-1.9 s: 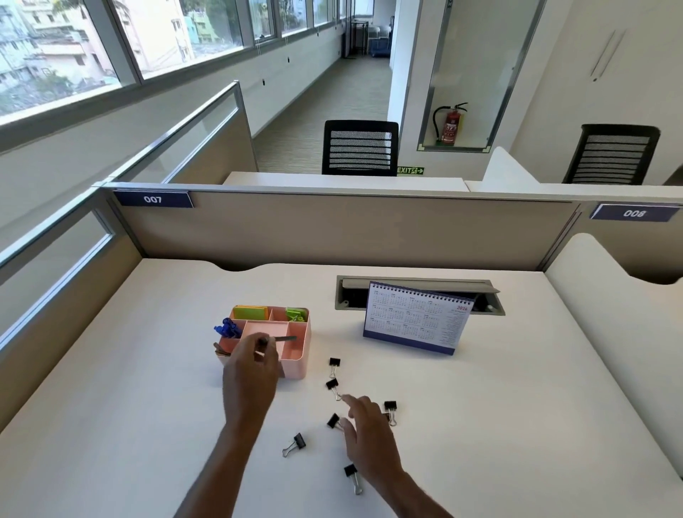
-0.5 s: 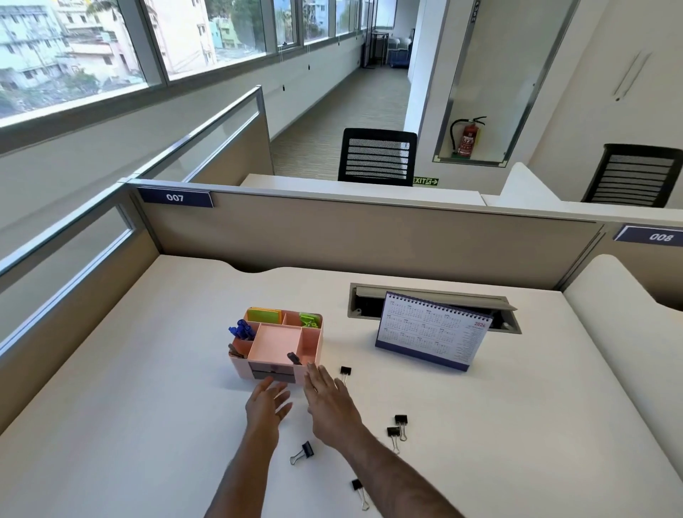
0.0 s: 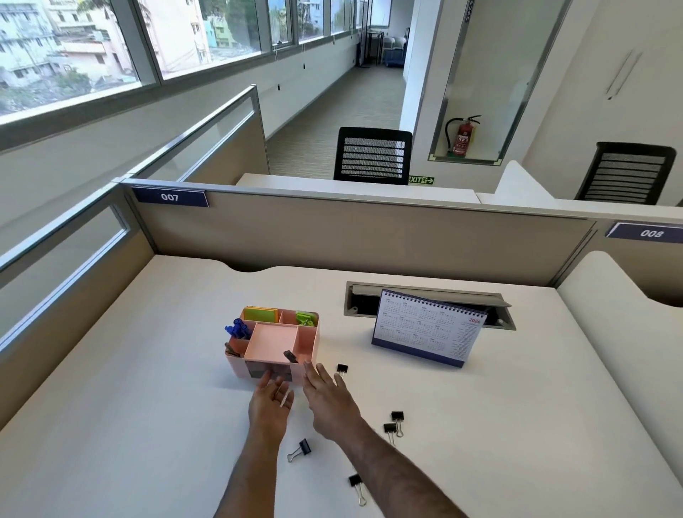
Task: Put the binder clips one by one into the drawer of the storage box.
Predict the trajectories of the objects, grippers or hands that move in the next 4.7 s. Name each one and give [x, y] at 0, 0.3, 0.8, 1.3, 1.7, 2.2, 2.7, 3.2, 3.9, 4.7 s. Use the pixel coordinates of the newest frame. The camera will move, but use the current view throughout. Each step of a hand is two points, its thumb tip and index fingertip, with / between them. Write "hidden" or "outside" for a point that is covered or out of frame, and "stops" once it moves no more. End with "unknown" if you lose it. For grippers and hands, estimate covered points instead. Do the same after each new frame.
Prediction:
black binder clip: [356, 485] [356, 485] [356, 485] [358, 483] [353, 454] [269, 373] [282, 381] stops
black binder clip: [390, 431] [390, 431] [390, 431] [390, 431] [390, 431] [390, 431] [391, 431] [353, 428] [268, 377] hidden
black binder clip: [398, 420] [398, 420] [398, 420] [398, 420] [398, 420] [398, 420] [398, 420] [398, 420] [398, 420] [385, 436]
left hand: [275, 381]/[275, 374] [268, 385]/[274, 390] [265, 399]/[270, 403] [290, 426]/[292, 432] [342, 459]/[341, 462] [257, 373]/[257, 378] [263, 370]/[265, 375] [341, 430]/[344, 420] [254, 372]/[253, 371] [268, 389]/[278, 383]
right hand: [321, 403]/[305, 369] [325, 404]/[304, 373] [358, 452]/[354, 442] [357, 491]/[357, 481] [355, 446]/[363, 455] [385, 453]/[388, 446] [390, 442]/[397, 441] [359, 443]/[363, 448] [397, 441]/[398, 410] [401, 444]/[387, 432]

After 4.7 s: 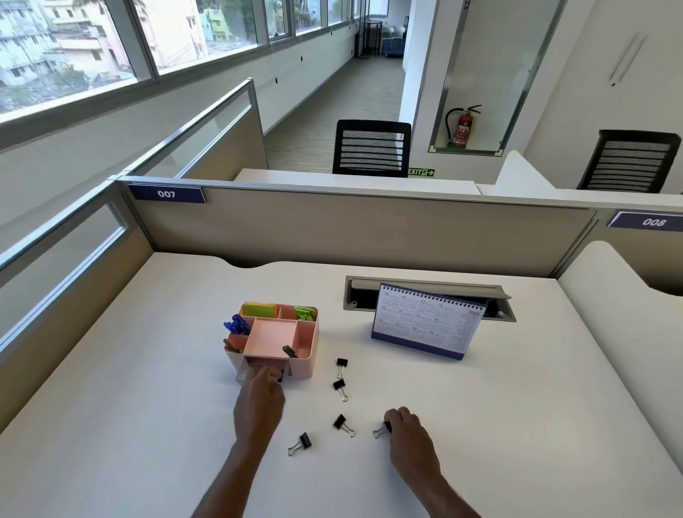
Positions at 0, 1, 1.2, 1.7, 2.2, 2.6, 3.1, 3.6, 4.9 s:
black binder clip: [384, 428] [259, 378] [260, 374] [269, 374] [270, 374] [264, 375] [257, 376] hidden hidden
black binder clip: [341, 424] [341, 424] [341, 422] [348, 434] [352, 432] [350, 436] [328, 411] [258, 374] [257, 375]
black binder clip: [302, 442] [302, 442] [302, 442] [302, 442] [302, 442] [302, 442] [302, 442] [302, 442] [315, 410]
left hand: [267, 384]/[277, 378] [256, 384]/[262, 394] [247, 371]/[248, 377] [254, 370]/[254, 383] [249, 369]/[251, 386] [257, 371]/[261, 388] [322, 406]/[326, 406] [245, 369]/[245, 368] [300, 405]/[300, 411]
right hand: [400, 436]/[386, 425] [349, 441]/[343, 420] [355, 447]/[347, 435] [364, 461]/[357, 451] [355, 445]/[360, 435] [360, 443]/[363, 437] [335, 421]/[336, 426] [320, 436]/[312, 420] [314, 418]/[314, 403]

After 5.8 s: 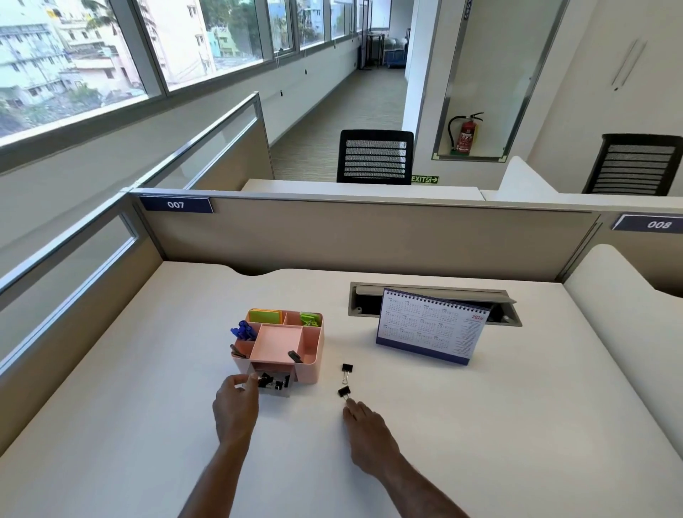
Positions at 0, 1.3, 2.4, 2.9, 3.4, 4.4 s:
black binder clip: [345, 393] [292, 390] [266, 380] hidden hidden hidden
black binder clip: [347, 370] [347, 370] [352, 383] [314, 511] [316, 502] [278, 376]
left hand: [252, 375]/[249, 381] [289, 386]/[290, 385] [259, 381]/[254, 381] [260, 380]/[253, 378] [269, 376]/[262, 373] [268, 374]/[266, 378]
right hand: [362, 434]/[349, 405] [327, 398]/[327, 379] [354, 418]/[345, 397] [331, 446]/[336, 437] outside/[319, 511] [311, 402]/[310, 371]

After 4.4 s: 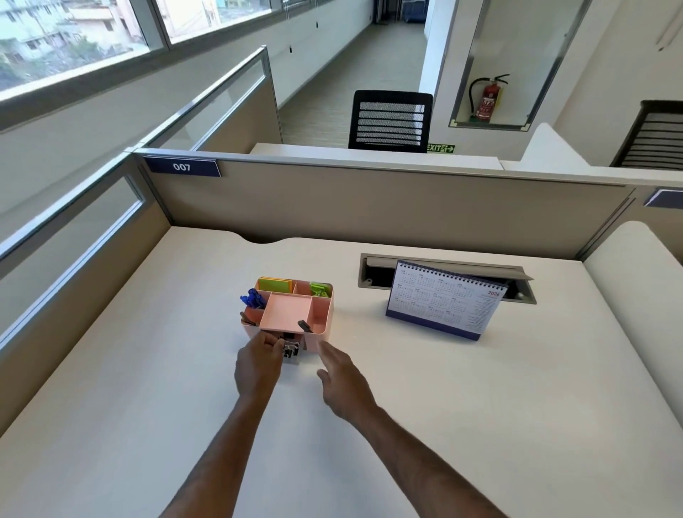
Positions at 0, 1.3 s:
right hand: [320, 371]/[320, 341] [327, 365]/[311, 328]

